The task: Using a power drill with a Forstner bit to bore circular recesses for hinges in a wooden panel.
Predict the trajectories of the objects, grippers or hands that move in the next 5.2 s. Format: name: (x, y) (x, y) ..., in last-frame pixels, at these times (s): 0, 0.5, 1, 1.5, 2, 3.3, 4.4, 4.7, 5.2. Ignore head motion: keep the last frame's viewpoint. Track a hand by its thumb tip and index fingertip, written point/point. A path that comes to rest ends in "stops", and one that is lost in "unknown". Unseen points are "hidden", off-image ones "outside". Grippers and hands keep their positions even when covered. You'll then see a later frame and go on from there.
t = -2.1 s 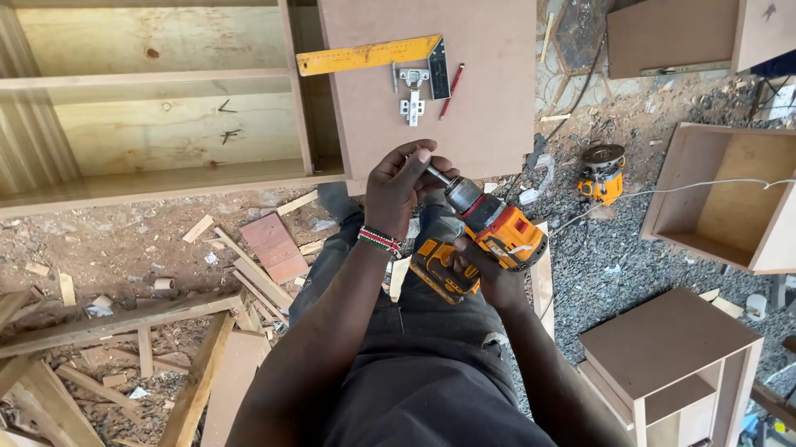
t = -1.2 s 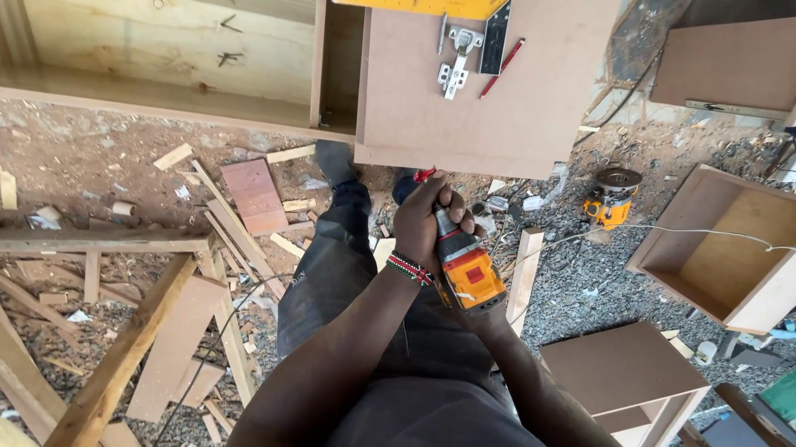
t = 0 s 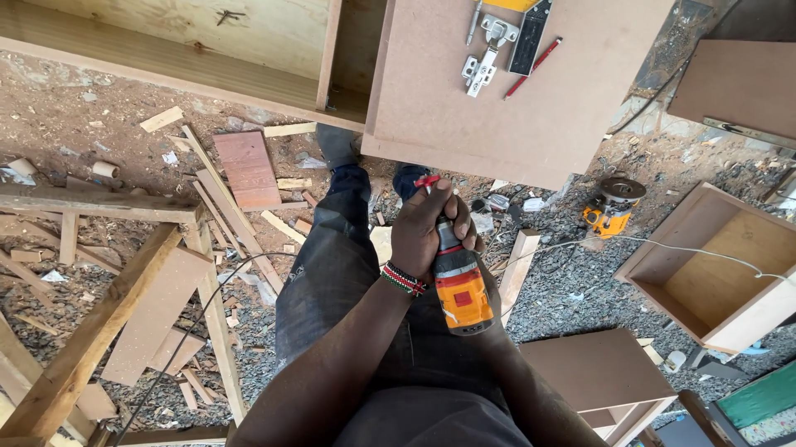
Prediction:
orange cordless drill with red Forstner bit: (460, 286) (445, 290) (496, 210) (503, 164) (534, 160) (494, 166) (490, 159) (466, 166) (486, 145)
left hand: (445, 183)/(454, 216) (434, 185)/(444, 220) (477, 153)/(475, 156) (456, 128)/(463, 137) (475, 126)/(475, 126) (448, 138)/(445, 121) (442, 134)/(447, 122) (422, 180)/(398, 164) (436, 154)/(453, 142)
right hand: (450, 270)/(474, 241) (436, 303)/(454, 262) (478, 266)/(490, 228) (490, 196)/(525, 211) (565, 187)/(536, 166) (499, 178)/(495, 154) (502, 170)/(504, 147) (524, 153)/(505, 125) (532, 135)/(544, 116)

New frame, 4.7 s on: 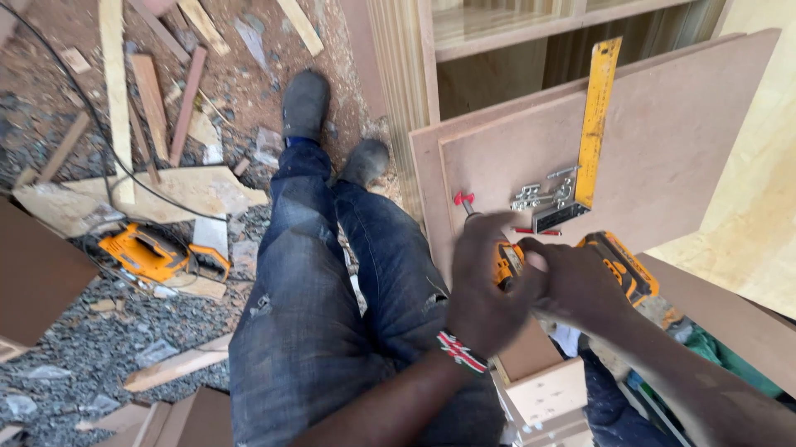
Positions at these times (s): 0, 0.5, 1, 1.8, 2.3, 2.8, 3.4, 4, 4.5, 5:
orange cordless drill with red Forstner bit: (510, 263) (523, 262) (522, 262) (521, 251) (529, 252) (516, 267) (531, 260) (514, 259) (503, 256) (525, 263)
left hand: (532, 255)/(519, 216) (535, 240)/(549, 247) (536, 243)/(554, 255) (501, 234)/(515, 211) (544, 233)/(567, 229) (533, 250)/(549, 256) (568, 241)/(578, 248) (534, 239)/(560, 246) (511, 234)/(545, 242) (564, 229)/(584, 244)
right hand: (525, 290)/(521, 255) (531, 281)/(544, 277) (521, 282)/(537, 286) (536, 273)/(522, 254) (529, 271)/(526, 263) (513, 279)/(522, 286) (509, 285)/(519, 286) (514, 280)/(521, 281) (497, 280)/(508, 274) (506, 277)/(513, 279)

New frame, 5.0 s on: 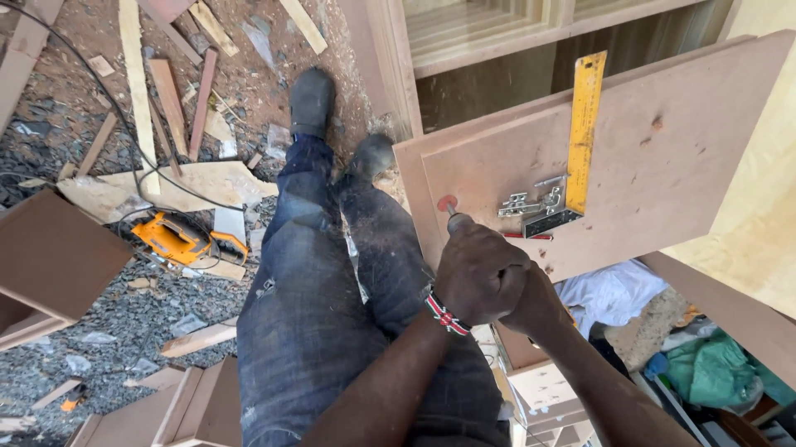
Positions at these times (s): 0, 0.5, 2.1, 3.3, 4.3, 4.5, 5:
orange cordless drill with red Forstner bit: (491, 271) (494, 266) (483, 260) (462, 266) (475, 258) stops
left hand: (513, 249)/(534, 263) (527, 234)/(529, 251) (514, 245)/(528, 249) (431, 224)/(419, 208) (430, 211)/(415, 212) (430, 210)/(432, 223) (454, 208)/(467, 217)
right hand: (481, 279)/(490, 280) (480, 281)/(491, 284) (461, 269)/(468, 257) (432, 283)/(453, 268) (439, 272)/(445, 270) (444, 269)/(450, 273) (453, 285)/(463, 265)

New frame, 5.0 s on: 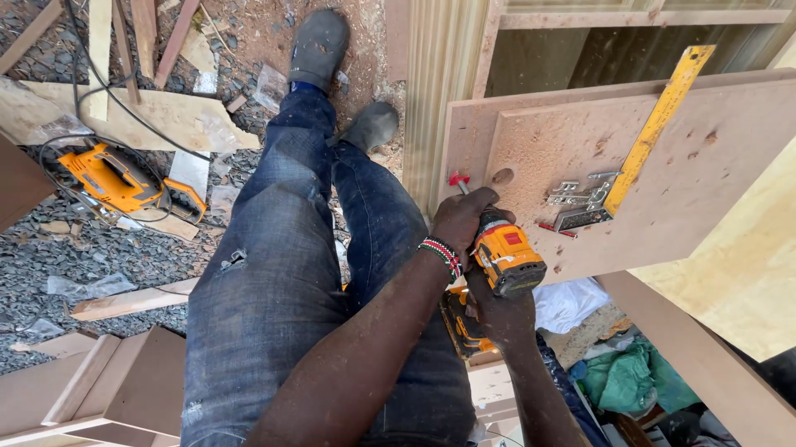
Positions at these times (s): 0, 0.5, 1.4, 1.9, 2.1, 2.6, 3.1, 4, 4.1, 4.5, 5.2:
orange cordless drill with red Forstner bit: (505, 255) (493, 262) (506, 254) (503, 254) (503, 256) (502, 256) (506, 242) (484, 259) (483, 255) (467, 258) (498, 250)
left hand: (498, 196)/(507, 209) (492, 204)/(496, 210) (507, 196)/(506, 204) (506, 199)/(503, 203) (505, 199)/(505, 203) (504, 199)/(506, 205) (539, 231)/(499, 194) (535, 241)/(548, 252) (532, 235)/(542, 250) (522, 229)/(528, 251) (545, 228)/(544, 246)
right hand: (466, 281)/(478, 261) (450, 280)/(469, 256) (461, 276)/(471, 262) (457, 267)/(469, 264) (457, 273)/(471, 262) (458, 282)/(466, 255) (476, 269)/(463, 282) (488, 260)/(483, 265) (487, 260)/(482, 264) (483, 259)/(480, 259) (462, 276)/(465, 268)

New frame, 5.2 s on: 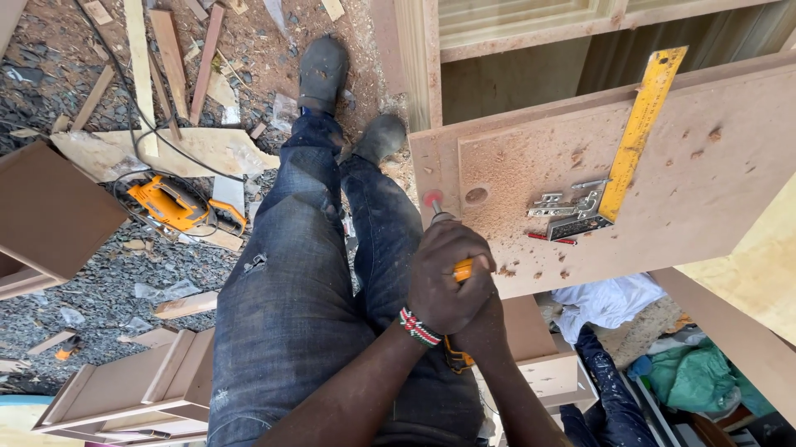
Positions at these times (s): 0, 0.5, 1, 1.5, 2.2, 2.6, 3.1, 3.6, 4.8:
orange cordless drill with red Forstner bit: (461, 268) (453, 271) (436, 267) (442, 267) (442, 269) (445, 264) (452, 268) (464, 272) (465, 408)
left hand: (486, 253)/(490, 269) (477, 253)/(483, 271) (447, 247)/(464, 269) (460, 247)/(473, 269) (456, 251)/(470, 270) (462, 244)/(474, 264) (473, 249)/(482, 267) (484, 251)/(481, 259) (444, 228)/(427, 235)
right hand: (439, 290)/(444, 281) (431, 299)/(435, 286) (429, 294)/(438, 281) (436, 290)/(445, 283) (435, 292)/(442, 289) (434, 285)/(441, 279) (432, 276)/(438, 263) (438, 275)/(443, 257) (431, 405)/(445, 387)

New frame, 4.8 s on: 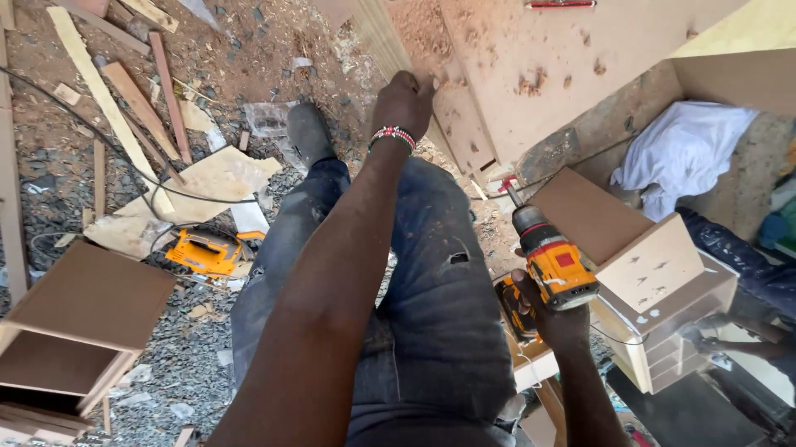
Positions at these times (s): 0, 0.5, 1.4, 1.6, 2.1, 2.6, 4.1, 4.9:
orange cordless drill with red Forstner bit: (556, 264) (580, 230) (521, 172) (520, 175) (515, 174) (512, 166) (526, 157) (518, 155)
left hand: (430, 78)/(417, 100) (460, 141)/(416, 98) (493, 117)/(502, 129) (493, 121)/(501, 130) (490, 124)/(493, 129) (472, 133)/(448, 133) (513, 120)/(528, 130) (504, 118)/(524, 136)
right hand: (515, 279)/(522, 258) (546, 255)/(537, 239) (521, 182)/(519, 161) (516, 181)/(515, 159) (517, 183)/(513, 160) (523, 174)/(524, 154) (541, 181)/(556, 172) (535, 174)/(546, 165)

